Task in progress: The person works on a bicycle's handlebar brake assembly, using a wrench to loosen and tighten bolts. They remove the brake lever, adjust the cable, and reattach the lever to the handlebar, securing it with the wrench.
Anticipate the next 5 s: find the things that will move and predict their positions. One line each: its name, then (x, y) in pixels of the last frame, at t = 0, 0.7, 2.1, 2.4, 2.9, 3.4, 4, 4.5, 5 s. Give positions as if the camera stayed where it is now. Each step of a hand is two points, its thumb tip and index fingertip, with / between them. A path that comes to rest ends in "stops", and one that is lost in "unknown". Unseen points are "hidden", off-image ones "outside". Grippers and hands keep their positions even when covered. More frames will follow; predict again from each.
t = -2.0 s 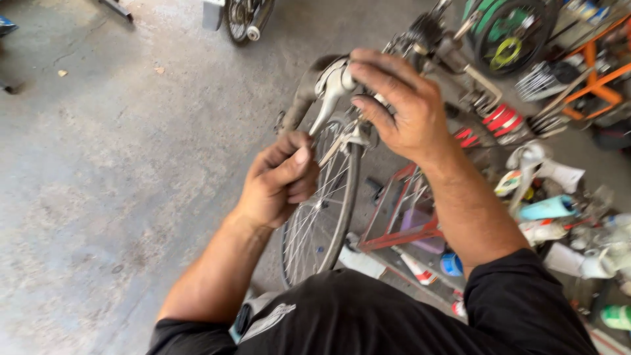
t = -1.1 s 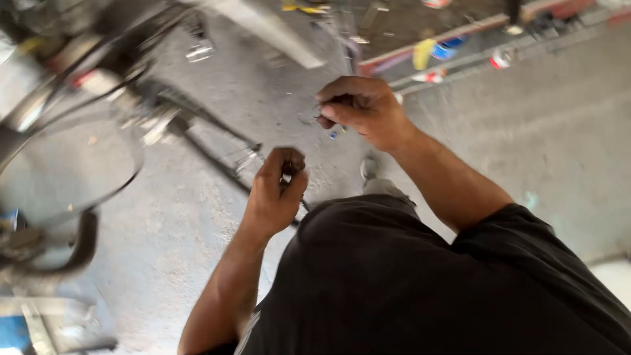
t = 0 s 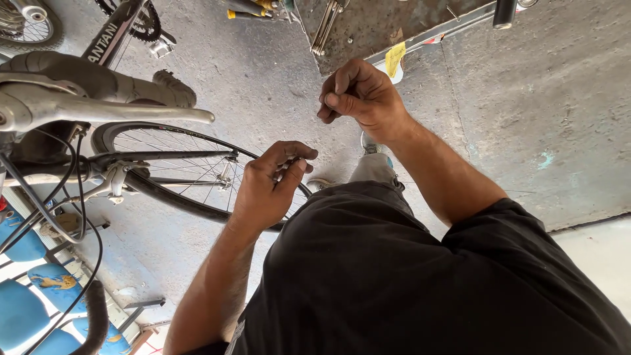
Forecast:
road bicycle with drop handlebar: (79, 148) (79, 148) (79, 148) (79, 148) (111, 157) (111, 149) (103, 152) (97, 153) (89, 143)
silver brake lever: (74, 106) (74, 106) (74, 106) (74, 106) (66, 161) (76, 145) (66, 149) (72, 150) (79, 127)
left hand: (302, 162)/(310, 153) (321, 99)/(327, 91) (214, 288)/(201, 276) outside outside outside outside outside outside
right hand: (329, 99)/(341, 93) (368, 75)/(368, 77) (291, 145)/(290, 136) (128, 323)/(107, 315) outside outside outside outside outside

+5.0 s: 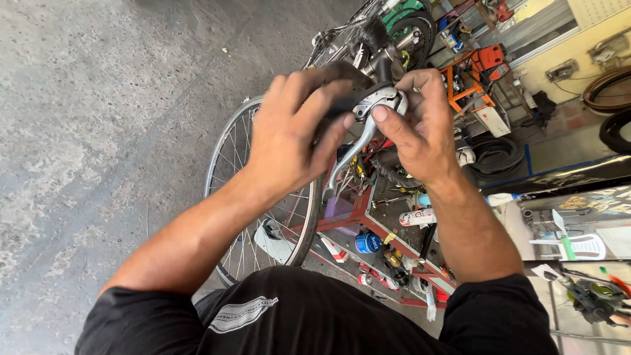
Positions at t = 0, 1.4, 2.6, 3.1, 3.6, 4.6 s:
road bicycle with drop handlebar: (330, 113) (316, 127) (316, 125) (313, 125) (318, 122) (312, 125)
silver brake lever: (369, 120) (353, 101) (358, 106) stops
round silver lever cap: (400, 103) (386, 97) (403, 102) stops
left hand: (351, 121)/(347, 89) (367, 127)/(349, 102) (371, 127)/(373, 71) (372, 127)/(378, 86) (370, 126)/(373, 75) (371, 130)/(382, 76)
right hand: (380, 111)/(399, 89) (390, 95)/(386, 78) (389, 104)/(390, 89) (406, 101)/(394, 85) (405, 102)/(391, 85) (403, 105)/(391, 89)

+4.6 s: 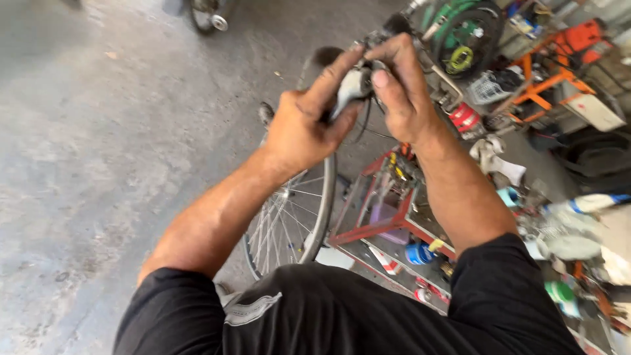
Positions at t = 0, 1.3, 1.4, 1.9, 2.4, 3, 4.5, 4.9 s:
road bicycle with drop handlebar: (335, 123) (396, 113) (395, 118) (397, 116) (391, 112) (394, 98) (382, 98) (376, 105)
silver brake lever: (350, 89) (336, 72) (334, 69) (324, 55) (328, 45) (332, 40) (320, 53) (315, 54)
round silver lever cap: (379, 69) (393, 48) (396, 48) (387, 31) (366, 14) (383, 13) (362, 23) (345, 39)
left hand: (358, 109)/(354, 51) (324, 99)/(311, 57) (319, 95)/(306, 53) (310, 74)/(299, 36) (319, 62)/(319, 29) (318, 63)/(332, 44) (311, 76)/(297, 92) (307, 79)/(299, 64)
right hand: (380, 77)/(372, 65) (368, 63)/(363, 55) (366, 60)/(364, 51) (352, 36)/(353, 34) (345, 30)/(339, 33) (356, 27)/(349, 28) (344, 40)/(343, 36) (323, 73)/(332, 31)

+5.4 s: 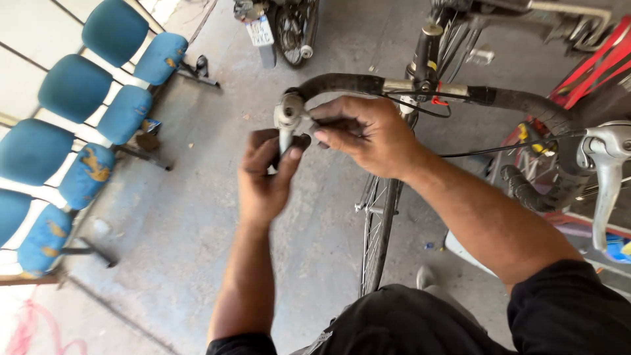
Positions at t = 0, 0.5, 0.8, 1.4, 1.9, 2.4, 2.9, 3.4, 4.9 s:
road bicycle with drop handlebar: (414, 113) (419, 112) (422, 111) (419, 111) (410, 124) (409, 130) (417, 122) (412, 110) (376, 144)
silver brake lever: (288, 120) (256, 159) (256, 165) (245, 174) (226, 193) (224, 204) (238, 191) (285, 157) (493, 196)
left hand: (298, 150)/(296, 144) (288, 180)/(266, 141) (296, 171)/(267, 142) (291, 173)/(254, 143) (286, 192)/(272, 165) (306, 184)/(295, 171) (306, 170)/(297, 169) (309, 183)/(301, 137) (425, 245)/(416, 223)
right hand: (318, 134)/(311, 112) (328, 145)/(319, 134) (332, 151)/(323, 142) (338, 153)/(326, 144) (350, 162)/(336, 149) (357, 171)/(338, 161) (362, 169)/(347, 149) (337, 195)/(338, 176) (452, 231)/(453, 214)

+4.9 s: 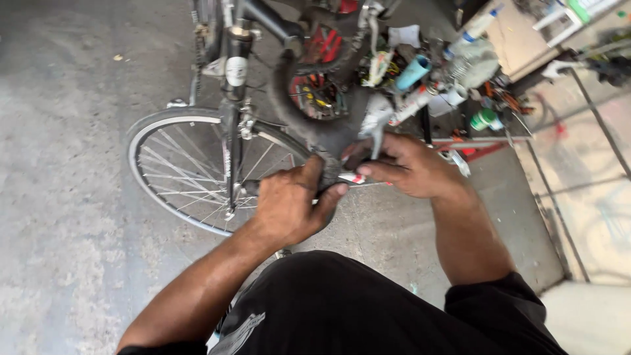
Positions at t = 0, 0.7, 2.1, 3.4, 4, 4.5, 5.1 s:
road bicycle with drop handlebar: (251, 113) (241, 108) (251, 117) (259, 105) (257, 97) (271, 76) (274, 83)
silver brake lever: (377, 123) (385, 127) (370, 132) (363, 136) (363, 136) (351, 129) (358, 128)
round silver lever cap: (229, 98) (229, 98) (229, 98) (229, 98) (358, 105) (338, 99) (321, 97)
left hand: (342, 189)/(320, 177) (344, 196)/(326, 175) (338, 199)/(317, 181) (303, 185)/(274, 192) (284, 187)/(261, 192) (300, 202)/(257, 187) (306, 199)/(261, 192)
right hand: (359, 165)/(351, 153) (385, 168)/(373, 159) (356, 164)/(357, 157) (354, 152)/(351, 82) (356, 114)/(334, 86) (339, 116)/(324, 86) (329, 131)/(323, 101)

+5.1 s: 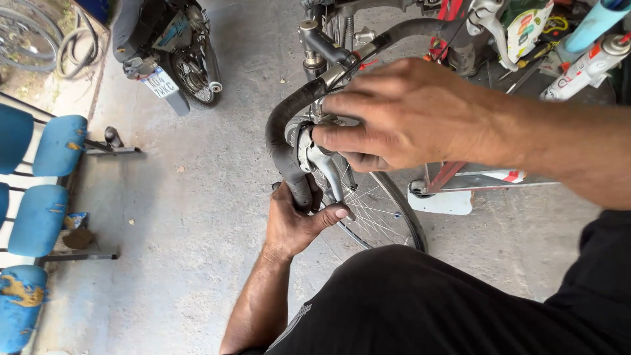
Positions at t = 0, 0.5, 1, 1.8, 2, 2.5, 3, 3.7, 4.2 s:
road bicycle with drop handlebar: (315, 108) (311, 126) (298, 138) (292, 142) (286, 147) (287, 142) (297, 138) (309, 132) (311, 134)
silver brake lever: (321, 160) (313, 167) (303, 170) (303, 173) (298, 175) (295, 175) (303, 170) (384, 143) (396, 141)
round silver lever cap: (327, 123) (328, 127) (339, 131) (367, 116) (364, 116) (350, 125) (338, 133) hidden hidden
left hand: (345, 210)/(311, 201) (352, 209)/(313, 201) (353, 212)/(310, 204) (355, 216)/(322, 199) (349, 217)/(320, 200) (341, 204)/(316, 201) (346, 206)/(313, 202) (387, 205)/(355, 194) (381, 199)/(354, 195)
right hand: (342, 152)/(320, 130) (326, 126)/(327, 130) (333, 139)/(327, 131) (367, 132)/(353, 106) (368, 128)/(348, 108) (354, 142)/(337, 114) (334, 155)/(317, 119) (408, 147)/(400, 156) (436, 134)/(416, 163)

